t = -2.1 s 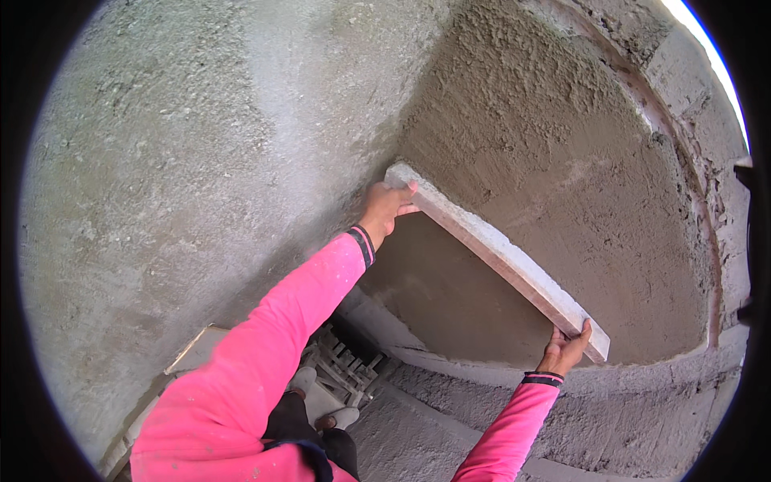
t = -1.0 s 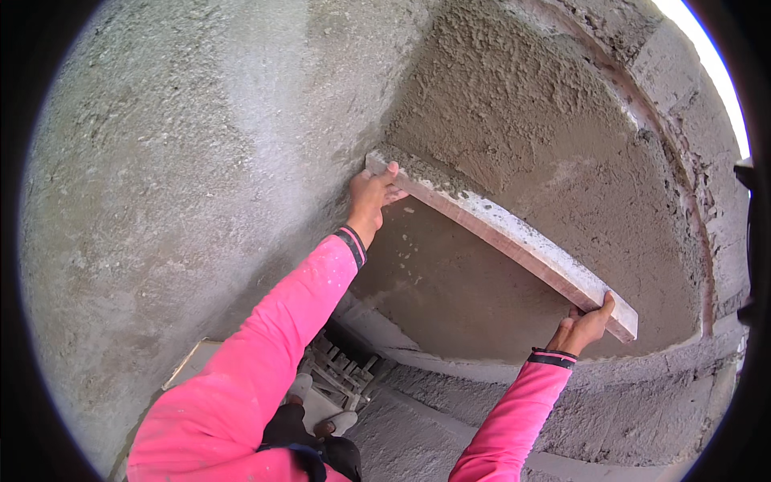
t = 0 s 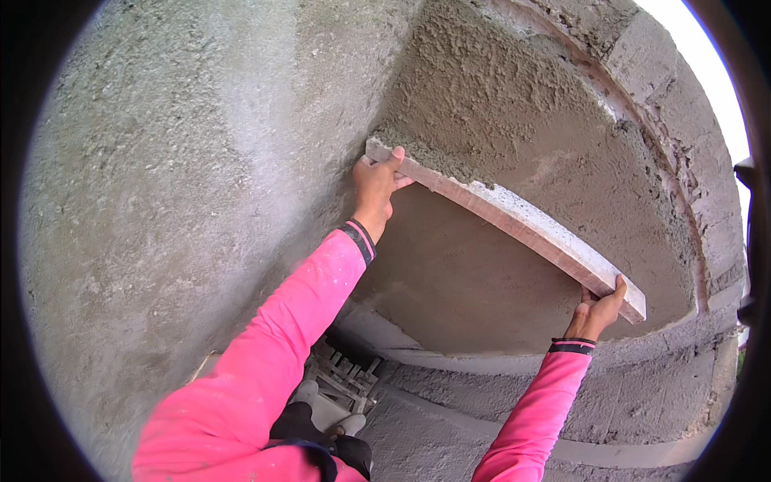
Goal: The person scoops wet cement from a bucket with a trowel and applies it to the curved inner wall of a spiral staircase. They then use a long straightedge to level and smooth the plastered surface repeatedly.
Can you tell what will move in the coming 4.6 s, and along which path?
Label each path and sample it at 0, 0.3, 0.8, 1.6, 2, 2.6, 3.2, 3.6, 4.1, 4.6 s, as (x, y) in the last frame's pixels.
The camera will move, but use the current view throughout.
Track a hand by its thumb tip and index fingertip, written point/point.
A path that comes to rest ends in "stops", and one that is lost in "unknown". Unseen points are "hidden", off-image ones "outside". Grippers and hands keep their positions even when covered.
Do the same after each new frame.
wooden straightedge: (516, 219) (530, 204) (537, 201) (530, 190) (453, 267) (506, 229) (500, 221) (478, 245) (623, 188) (560, 218)
left hand: (405, 147)/(399, 155) (415, 130)/(412, 140) (413, 129)/(412, 142) (420, 93)/(417, 103) (367, 208)/(365, 212) (386, 158)/(385, 163) (396, 130)/(393, 137) (400, 157)/(397, 162) (568, 62)/(554, 68) (503, 119)/(470, 117)
right hand: (623, 277)/(617, 280) (637, 270)/(629, 275) (641, 265)/(629, 268) (621, 269)/(611, 271) (533, 305)/(527, 307) (601, 275)/(592, 277) (582, 286)/(571, 287) (553, 315)/(544, 310) (667, 298)/(657, 294) (617, 303)/(608, 301)

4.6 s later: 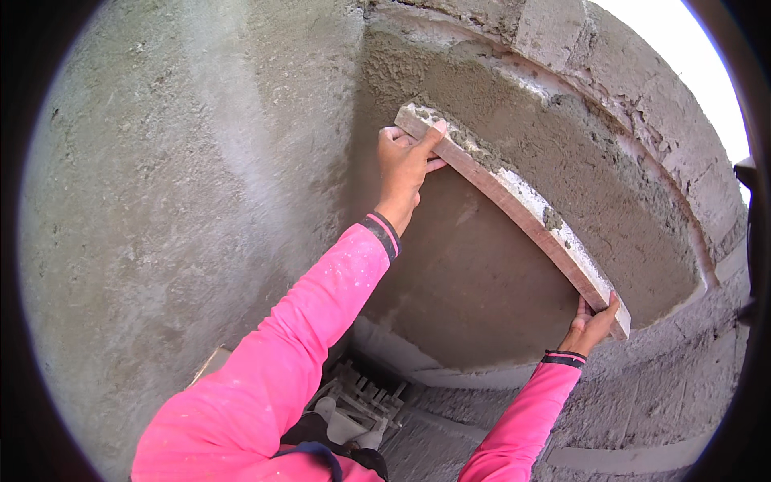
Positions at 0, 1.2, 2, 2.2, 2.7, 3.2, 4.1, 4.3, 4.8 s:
wooden straightedge: (528, 208) (530, 152) (463, 225) (505, 156) (489, 159) (443, 245) (492, 175) (474, 203) (422, 309)
left hand: (442, 125)/(420, 130) (427, 42)/(399, 53) (380, 158)/(376, 165) (404, 67)/(397, 72) (396, 69)/(389, 84) (375, 191)/(369, 197) (391, 87)/(389, 98) (384, 123)/(382, 133) (359, 262)/(357, 268)
right hand: (614, 292)/(608, 293) (621, 256)/(615, 261) (561, 298)/(556, 297) (601, 266)/(598, 268) (588, 258)/(582, 264) (531, 305)/(525, 305) (588, 255)/(582, 260) (564, 274)/(558, 279) (491, 346)/(487, 346)

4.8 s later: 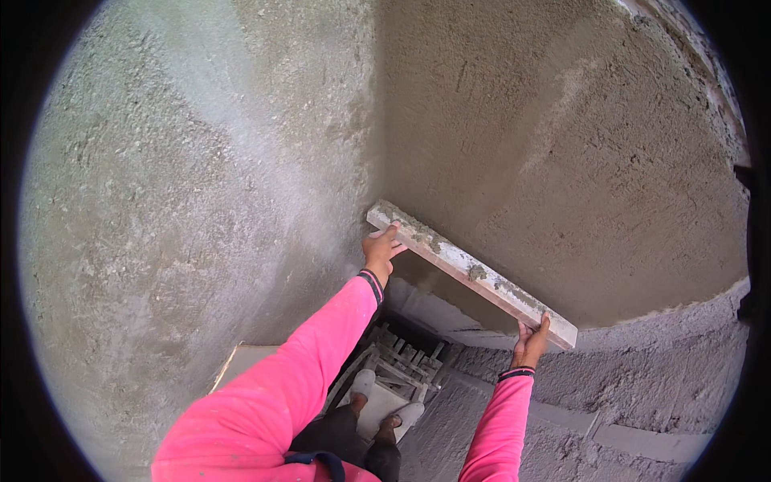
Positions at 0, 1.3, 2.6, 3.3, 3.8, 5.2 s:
wooden straightedge: (472, 274) (390, 373) outside outside outside outside
pointed trowel: hidden (323, 460) (323, 460) (333, 452) (347, 446) outside
left hand: (396, 222)/(394, 229) (342, 470)/(348, 474) outside outside outside outside
right hand: (548, 314)/(542, 313) (453, 356)/(452, 352) (344, 466)/(341, 462) (320, 455)/(315, 452) (349, 441)/(344, 439) (363, 481)/(356, 480)

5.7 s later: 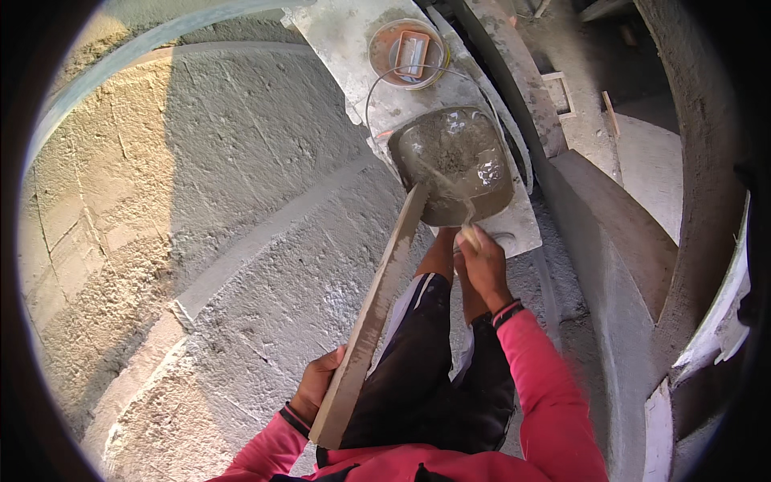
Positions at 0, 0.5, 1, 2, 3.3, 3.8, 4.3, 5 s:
wooden straightedge: (377, 301) (361, 301) (361, 291) (730, 334) hidden hidden hidden hidden
pointed trowel: (452, 195) (449, 182) (417, 222) (621, 460) hidden hidden outside outside
left hand: (339, 345)/(364, 353) (322, 355)/(348, 360) (330, 365)/(368, 355) (457, 345)/(482, 275) (722, 269)/(701, 189) (742, 242)/(717, 171) (748, 218)/(722, 158) (692, 85)/(676, 82)
right hand: (461, 239)/(471, 227) (452, 210)/(461, 206) (416, 262)/(430, 249) (577, 379)/(588, 383) (693, 338)/(707, 329) (636, 406)/(656, 396) (557, 441)/(570, 435) (526, 442)/(527, 432)

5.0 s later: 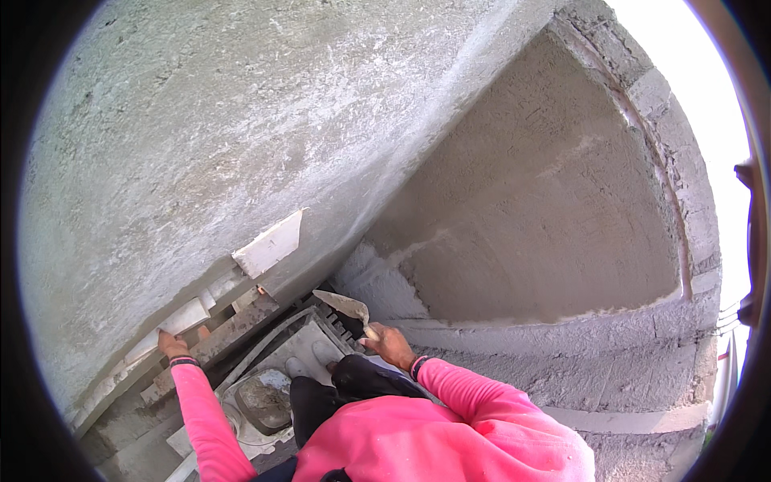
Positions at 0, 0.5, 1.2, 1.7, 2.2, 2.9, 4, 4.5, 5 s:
pointed trowel: (349, 310) (377, 337) (401, 381) (412, 356) (537, 196) (475, 224) (463, 236) (463, 240) (457, 239)
left hand: (157, 322)/(163, 323) (240, 386)/(241, 393) (227, 333)/(229, 331) (266, 422)/(271, 425) (265, 385)/(265, 384) (266, 414)/(269, 413) (250, 413)/(252, 414) (251, 410)/(254, 410) (257, 417)/(260, 417)
right hand: (363, 341)/(370, 333) (378, 367)/(391, 358) (392, 398)/(398, 402) (408, 374)/(419, 375) (526, 227)/(532, 228) (467, 250)/(474, 251) (454, 261)/(456, 266) (460, 259)/(471, 261) (449, 258)/(457, 262)

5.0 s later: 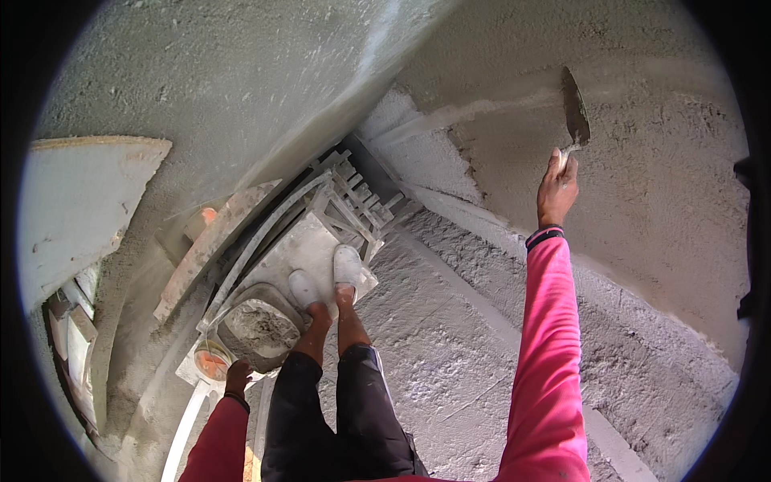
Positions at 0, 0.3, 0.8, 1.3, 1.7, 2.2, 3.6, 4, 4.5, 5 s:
pointed trowel: (576, 118) (520, 115) (511, 116) (433, 166) (365, 244) (373, 240) (451, 282) (409, 288) (326, 245) (313, 251)
square cement bucket with wire handle: (259, 329) (259, 329) (259, 329) (259, 329) (259, 329) (259, 329) (270, 272) (291, 267) stops
left hand: (244, 362)/(249, 361) (248, 370)/(249, 369) (253, 366)/(256, 365) (253, 379)/(249, 380) (219, 358)/(204, 357) (209, 355)/(202, 350) (243, 341)/(250, 353) (268, 313)/(267, 330) (250, 341)/(262, 345) (248, 328)/(234, 323)
right hand: (557, 150)/(565, 158) (507, 146)/(518, 149) (496, 145)/(508, 146) (432, 191)/(438, 199) (380, 273)/(386, 267) (381, 274)/(390, 270) (455, 321)/(463, 319) (414, 328)/(427, 320) (315, 262)/(326, 258) (309, 263)/(316, 261)

